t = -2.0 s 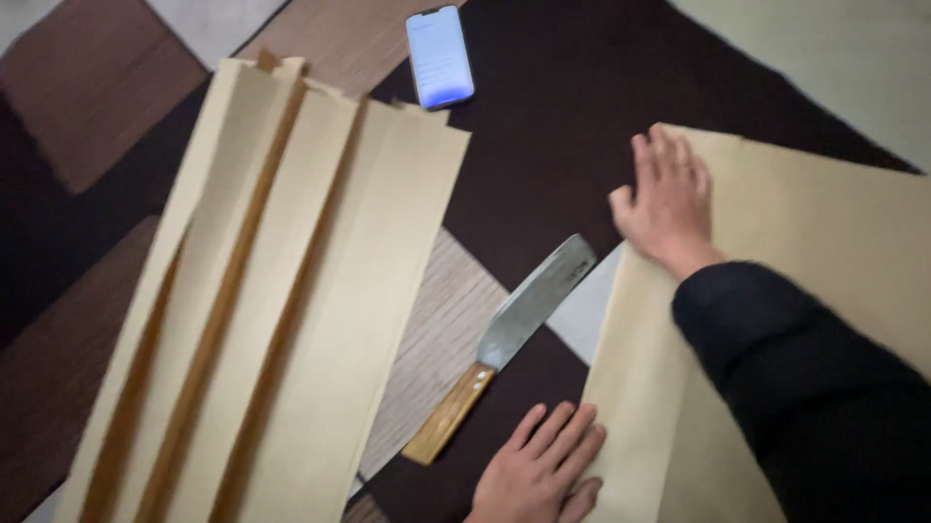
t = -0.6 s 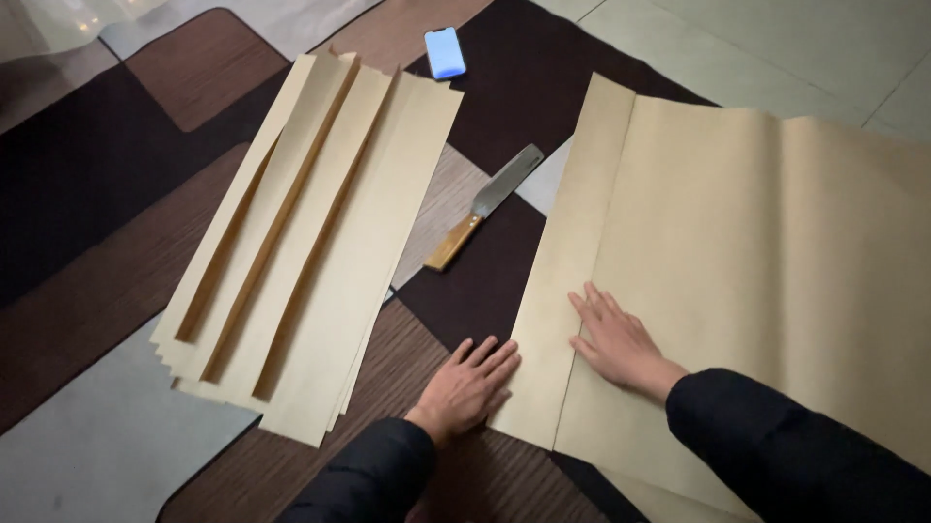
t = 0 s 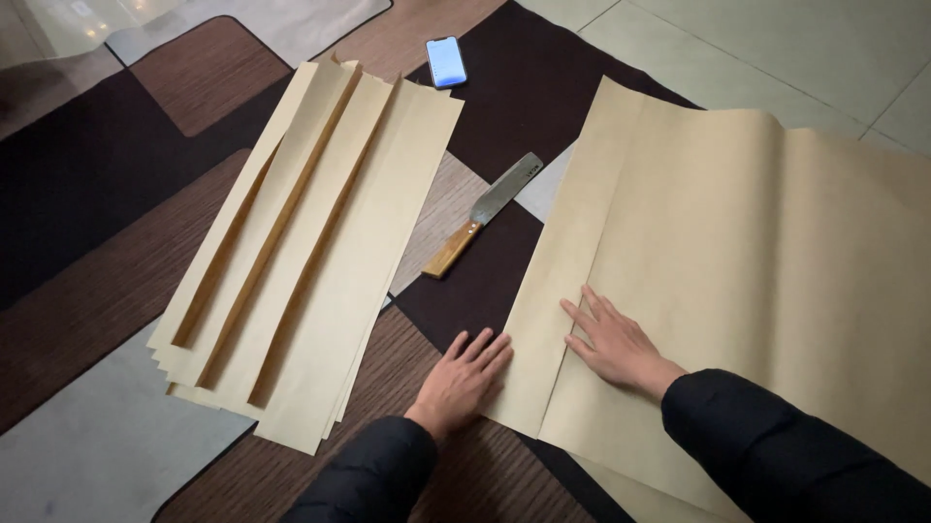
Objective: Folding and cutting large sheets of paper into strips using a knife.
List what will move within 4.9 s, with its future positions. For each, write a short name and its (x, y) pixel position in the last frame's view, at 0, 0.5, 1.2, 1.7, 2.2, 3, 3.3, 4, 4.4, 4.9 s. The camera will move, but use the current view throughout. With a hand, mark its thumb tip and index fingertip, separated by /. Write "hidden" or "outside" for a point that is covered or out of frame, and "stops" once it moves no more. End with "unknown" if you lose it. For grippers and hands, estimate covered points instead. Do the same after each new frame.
large tan paper sheet: (735, 291) (734, 289) (725, 288) (704, 274) (710, 278) (717, 290) (712, 287) (703, 267) (704, 265) (676, 302)
tan paper strip: (564, 250) (568, 248) (579, 242) stops
left hand: (497, 385)/(511, 348) (498, 395)/(508, 358) (497, 399)/(509, 362) (493, 396)/(509, 364) (498, 406)/(505, 376) (509, 455)/(516, 413) (487, 436)/(507, 408) (478, 404)/(492, 374) (476, 409)/(492, 379) (486, 244)/(468, 213)
right hand: (569, 335)/(566, 302) (566, 339)/(565, 305) (530, 331)/(535, 296) (528, 308)/(535, 280) (528, 309)/(540, 278) (517, 329)/(539, 280) (517, 326)/(537, 277) (516, 309)/(536, 262) (516, 307)/(535, 260) (510, 302)/(531, 261)

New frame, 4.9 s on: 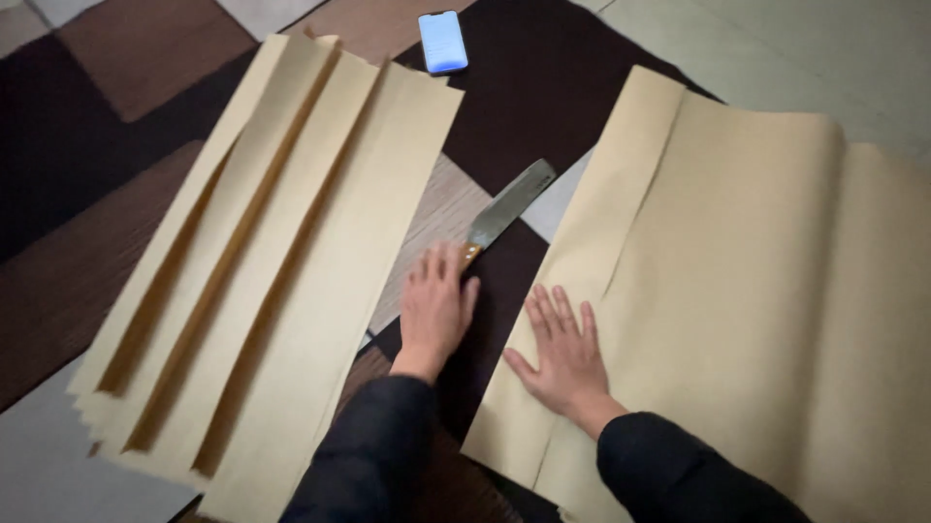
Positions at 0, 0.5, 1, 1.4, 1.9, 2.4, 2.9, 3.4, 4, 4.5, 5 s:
knife with wooden handle: (484, 234) (422, 325) outside outside outside (457, 512) (447, 521) outside outside (440, 508) (447, 482)
left hand: (477, 283)/(456, 245) (417, 375)/(399, 349) outside outside outside outside outside outside outside outside outside/(407, 503)

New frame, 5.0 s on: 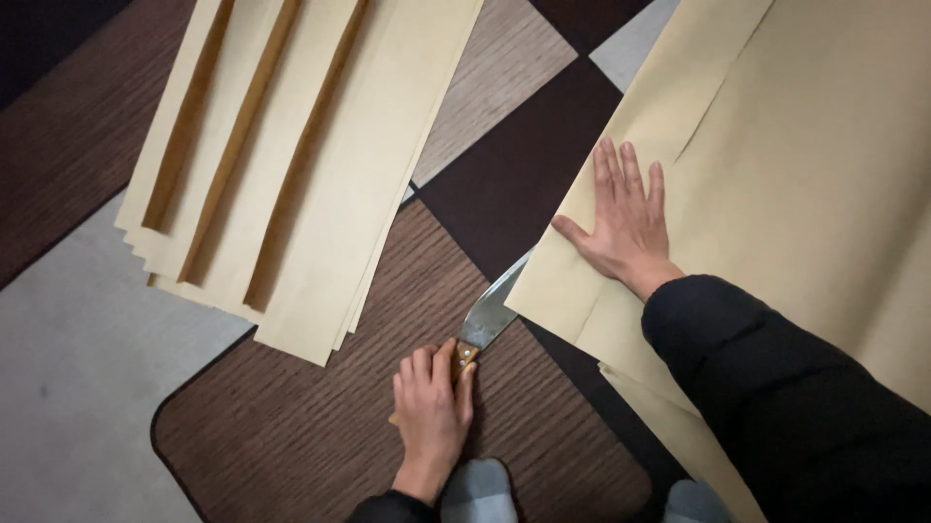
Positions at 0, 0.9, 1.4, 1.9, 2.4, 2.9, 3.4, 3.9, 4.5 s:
knife with wooden handle: (482, 325) (502, 251) (508, 255) (508, 255) (508, 255) (508, 255) (508, 255) (479, 263) (502, 255)
left hand: (470, 367)/(451, 341) (494, 288)/(476, 264) (546, 318)/(548, 284) (545, 311)/(549, 279) outside outside outside (488, 250)/(465, 212) (491, 267)/(482, 234)
right hand: (559, 220)/(601, 148) (548, 227)/(601, 148) (561, 217)/(602, 153) (632, 90)/(647, 50) (622, 76)/(634, 25) (621, 79)/(639, 24) (622, 80)/(639, 26) (625, 75)/(642, 26) (633, 77)/(650, 33)

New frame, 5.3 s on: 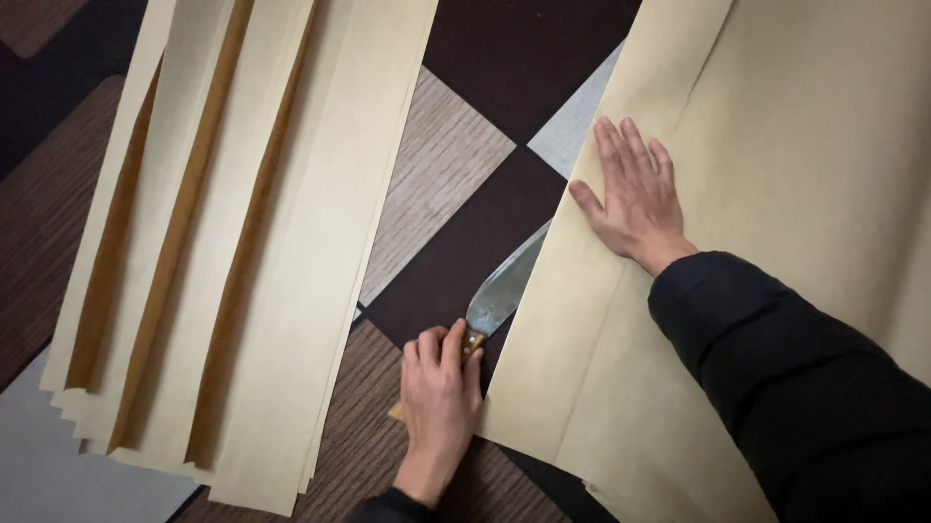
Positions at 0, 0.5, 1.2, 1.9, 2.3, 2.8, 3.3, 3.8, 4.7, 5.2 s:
knife with wooden handle: (487, 314) (503, 255) (518, 187) (518, 187) (517, 195) (529, 187) (551, 115) (567, 59) outside (457, 260)
left hand: (474, 352)/(460, 322) (499, 290)/(481, 262) (567, 269)/(569, 240) (556, 279)/(559, 247) (505, 237)/(485, 207) (519, 230)/(499, 202) (538, 156)/(520, 132) (563, 95)/(537, 73) (575, 11)/outside (447, 298)/(425, 275)
right hand: (578, 184)/(602, 127) (561, 194)/(608, 123) (585, 170)/(609, 118) (628, 49)/(644, 1) (627, 45)/outside (634, 31)/outside (628, 35)/outside (621, 27)/outside (624, 20)/outside (641, 43)/(648, 51)

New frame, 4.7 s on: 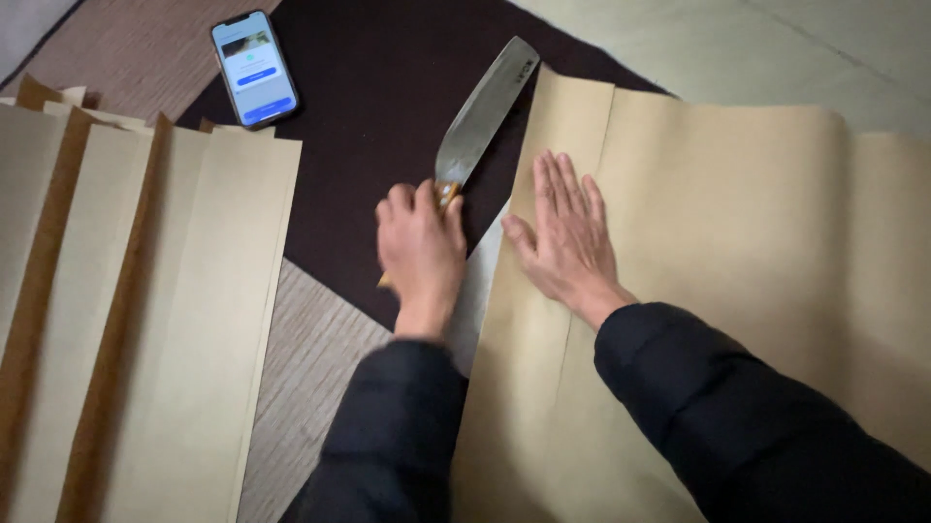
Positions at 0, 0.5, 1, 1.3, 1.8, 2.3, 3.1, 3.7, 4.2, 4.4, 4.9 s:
knife with wooden handle: (458, 160) (365, 469) (357, 504) outside outside stops
large tan paper sheet: (720, 327) (720, 327) (720, 327) (720, 327) (720, 327) (720, 327) (720, 327) (765, 414) (778, 431) (779, 415) (766, 407)
tan paper strip: (524, 341) (524, 341) (524, 341) (524, 341) (505, 373) (408, 477) (220, 487) outside stops
left hand: (462, 206)/(432, 188) (362, 516)/(332, 495) (362, 519)/(328, 499) outside outside outside outside outside outside outside outside
right hand: (507, 216)/(539, 159) (534, 224)/(543, 230) (555, 360)/(555, 329) outside/(545, 503) outside outside outside outside outside outside outside

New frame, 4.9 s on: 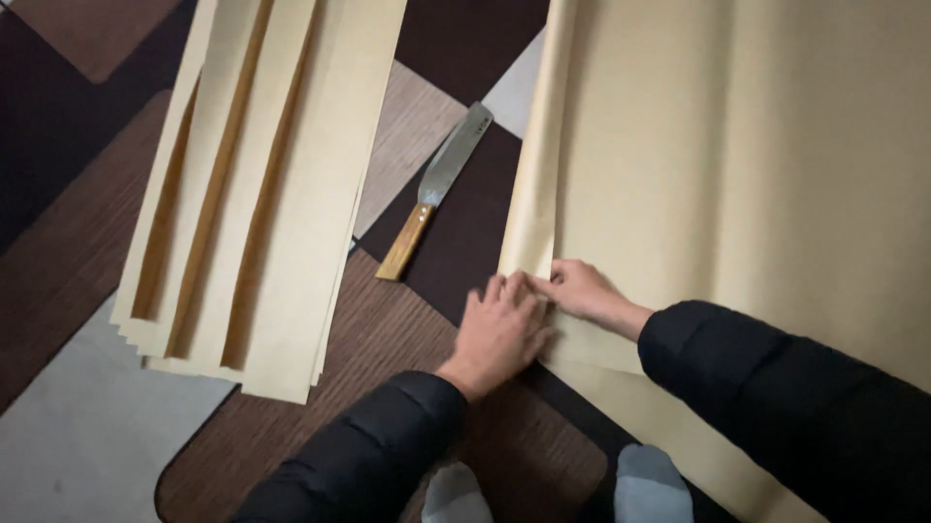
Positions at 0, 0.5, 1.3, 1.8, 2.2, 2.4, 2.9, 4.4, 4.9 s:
large tan paper sheet: (727, 182) (719, 206) (710, 209) (708, 219) (708, 232) (709, 232) (710, 237) (709, 188) (729, 230)
left hand: (543, 334)/(533, 302) (507, 322)/(515, 273) (500, 323)/(509, 274) (495, 325)/(506, 278) (497, 327)/(509, 281) (497, 328)/(509, 281) (497, 329)/(509, 284) (494, 348)/(500, 304) (486, 338)/(499, 298)
right hand: (533, 282)/(547, 290) (539, 285)/(566, 281) (529, 287)/(548, 297) (537, 313)/(562, 327) (538, 311)/(563, 331) (535, 310)/(565, 331) (538, 314)/(566, 332) (557, 311)/(571, 292) (632, 331)/(652, 286)

